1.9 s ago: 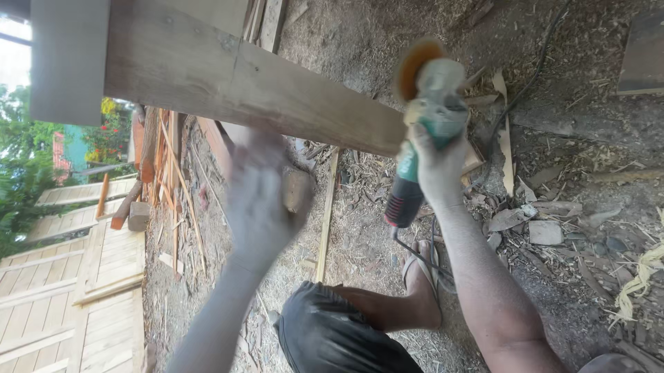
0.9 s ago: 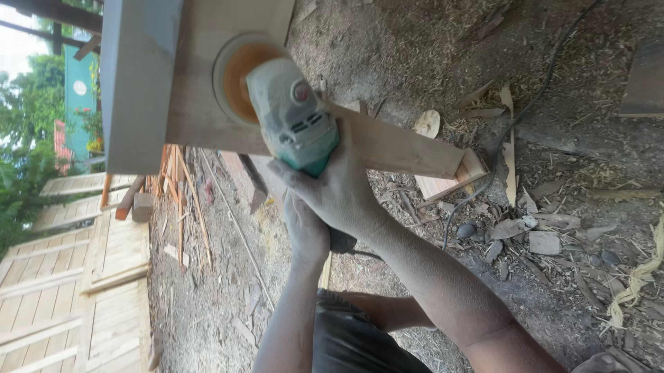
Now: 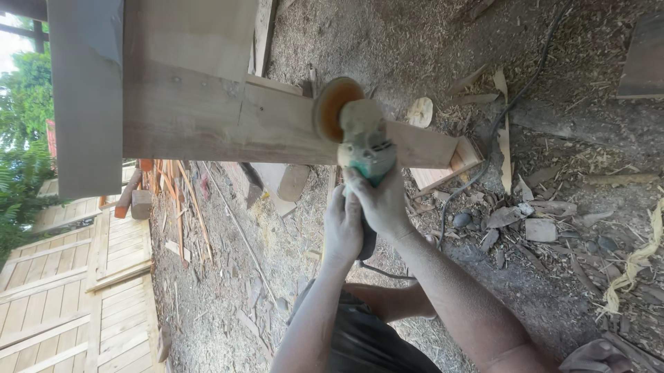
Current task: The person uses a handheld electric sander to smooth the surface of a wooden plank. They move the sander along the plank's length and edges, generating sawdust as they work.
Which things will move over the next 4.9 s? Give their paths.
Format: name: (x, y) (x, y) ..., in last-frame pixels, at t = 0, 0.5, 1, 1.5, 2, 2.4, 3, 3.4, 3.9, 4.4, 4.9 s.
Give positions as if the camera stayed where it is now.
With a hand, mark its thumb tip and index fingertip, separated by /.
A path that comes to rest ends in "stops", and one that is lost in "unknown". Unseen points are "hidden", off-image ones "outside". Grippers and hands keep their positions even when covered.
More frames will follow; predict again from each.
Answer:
green corded angle grinder with orange sanding disc: (366, 157) (308, 161) (332, 161) (413, 167) (470, 145) (458, 140) (293, 185) (253, 186) (274, 187) (257, 185) (339, 185)
left hand: (353, 191)/(357, 184) (297, 211)/(317, 188) (322, 201)/(337, 187) (400, 194)/(389, 197) (305, 163)/(257, 96) (281, 188)/(215, 127) (280, 222)/(306, 199) (236, 233)/(272, 208) (253, 231)/(286, 212) (237, 234)/(272, 204) (320, 216)/(331, 214)
right hand: (347, 172)/(364, 151) (284, 196)/(311, 153) (311, 188)/(334, 155) (405, 172)/(406, 170) (478, 132)/(484, 131) (461, 129)/(474, 128) (271, 220)/(294, 169) (232, 225)/(251, 177) (251, 220)/(275, 175) (237, 225)/(263, 175) (319, 208)/(339, 180)

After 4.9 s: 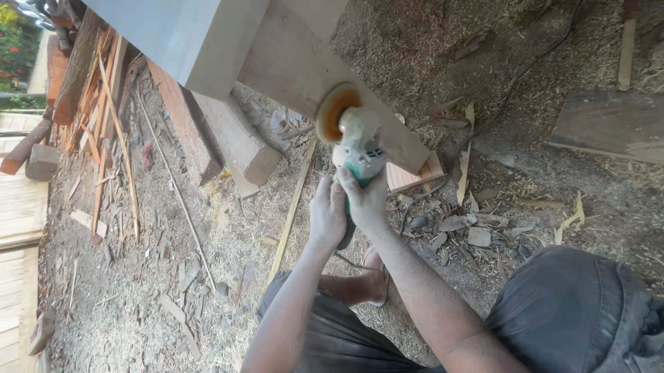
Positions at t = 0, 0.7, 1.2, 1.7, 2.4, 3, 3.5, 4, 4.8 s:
green corded angle grinder with orange sanding disc: (359, 157) hidden hidden outside outside outside outside outside (379, 51)
left hand: (338, 181)/(341, 184) (316, 146)/(287, 82) (306, 142)/(304, 90) (365, 126)/(414, 108) (520, 123)/(491, 140) outside outside outside (418, 64)/(423, 1)

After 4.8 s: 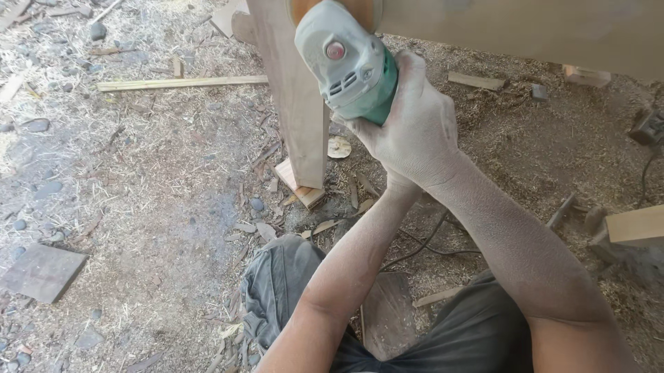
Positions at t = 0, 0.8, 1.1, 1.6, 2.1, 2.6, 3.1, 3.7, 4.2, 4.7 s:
green corded angle grinder with orange sanding disc: (351, 70) (362, 51) (408, 65) (350, 61) (444, 78) (377, 62) (437, 80) (425, 81) (356, 83) (370, 82)
left hand: (368, 124)/(421, 104) (381, 107)/(431, 92) (402, 108)/(454, 98) (377, 105)/(423, 93) (420, 119)/(474, 109) (374, 114)/(429, 101) (436, 122)/(449, 100) (417, 120)/(420, 98) (362, 126)/(403, 106) (358, 123)/(395, 100)
right hand: (348, 123)/(397, 59) (353, 95)/(407, 16) (382, 101)/(448, 32) (346, 98)/(403, 39) (422, 110)/(497, 57) (367, 97)/(433, 27) (415, 117)/(472, 76) (390, 114)/(451, 78) (353, 124)/(405, 81) (355, 120)/(408, 79)

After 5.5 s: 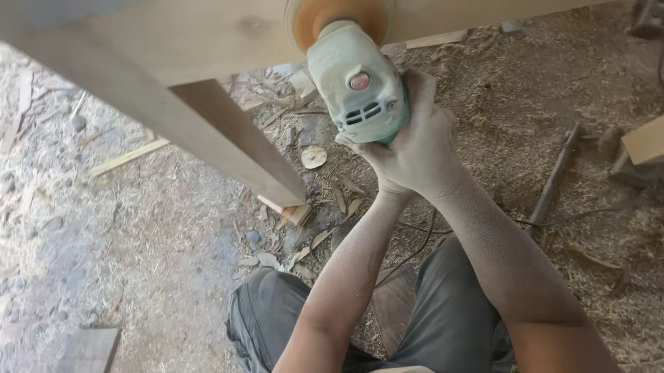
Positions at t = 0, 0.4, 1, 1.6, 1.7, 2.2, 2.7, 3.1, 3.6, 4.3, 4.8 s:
green corded angle grinder with orange sanding disc: (363, 98) (454, 74) (245, 104) (331, 91) (360, 86) (511, 74) (463, 82) (326, 95) (364, 96) (611, 86) (448, 96)
left hand: (354, 133)/(409, 100) (454, 119)/(453, 115) (293, 140)/(326, 112) (332, 132)/(388, 94) (348, 127)/(395, 87) (506, 111)/(493, 95) (458, 122)/(451, 113) (322, 132)/(350, 101) (352, 132)/(384, 98) (534, 118)/(516, 118) (425, 132)/(428, 126)
right hand: (348, 139)/(399, 76) (404, 120)/(474, 66) (247, 155)/(281, 89) (337, 142)/(382, 72) (360, 136)/(412, 69) (484, 105)/(604, 34) (424, 109)/(536, 48) (318, 136)/(368, 82) (366, 138)/(421, 77) (552, 94)/(624, 66) (404, 132)/(474, 75)

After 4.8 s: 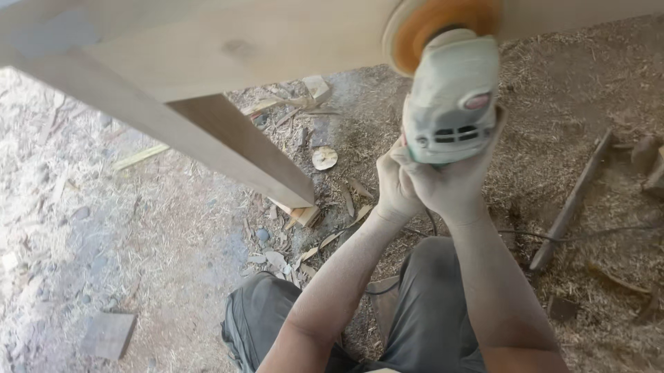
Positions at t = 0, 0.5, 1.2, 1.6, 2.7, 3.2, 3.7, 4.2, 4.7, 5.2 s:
green corded angle grinder with orange sanding disc: (451, 116) (274, 127) (387, 114) (557, 87) (492, 87) (515, 84) (269, 113) (383, 94) (636, 66) outside
left hand: (425, 152)/(432, 143) (280, 164)/(312, 132) (388, 144)/(431, 132) (502, 123)/(543, 110) (521, 109)/(487, 108) (510, 127)/(513, 122) (323, 145)/(362, 124) (409, 126)/(453, 109) (531, 95)/(592, 88) outside
right hand: (401, 152)/(478, 98) (246, 173)/(283, 122) (396, 156)/(458, 97) (534, 131)/(631, 64) (501, 129)/(596, 63) (472, 127)/(577, 68) (275, 164)/(319, 94) (400, 142)/(462, 74) (643, 117)/outside outside

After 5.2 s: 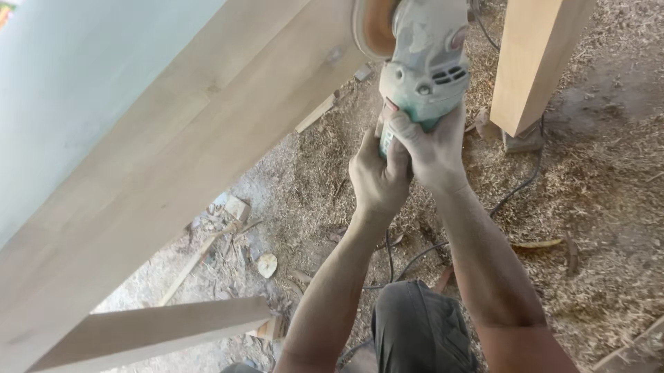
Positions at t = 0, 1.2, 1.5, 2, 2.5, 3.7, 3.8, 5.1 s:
green corded angle grinder with orange sanding disc: (422, 81) (272, 212) (361, 146) (396, 115) (259, 208) (323, 134) (341, 115) (340, 124)
left hand: (394, 134)/(396, 135) (290, 217)/(318, 201) (352, 185)/(378, 173) (377, 159)/(391, 149) (292, 227)/(317, 204) (354, 163)/(387, 143) (362, 150)/(400, 131) (345, 174)/(366, 168)
right hand: (386, 118)/(407, 77) (266, 259)/(285, 193) (338, 194)/(362, 133) (366, 159)/(390, 103) (265, 257)/(280, 192) (333, 182)/(355, 103) (350, 168)/(374, 87) (315, 189)/(343, 116)

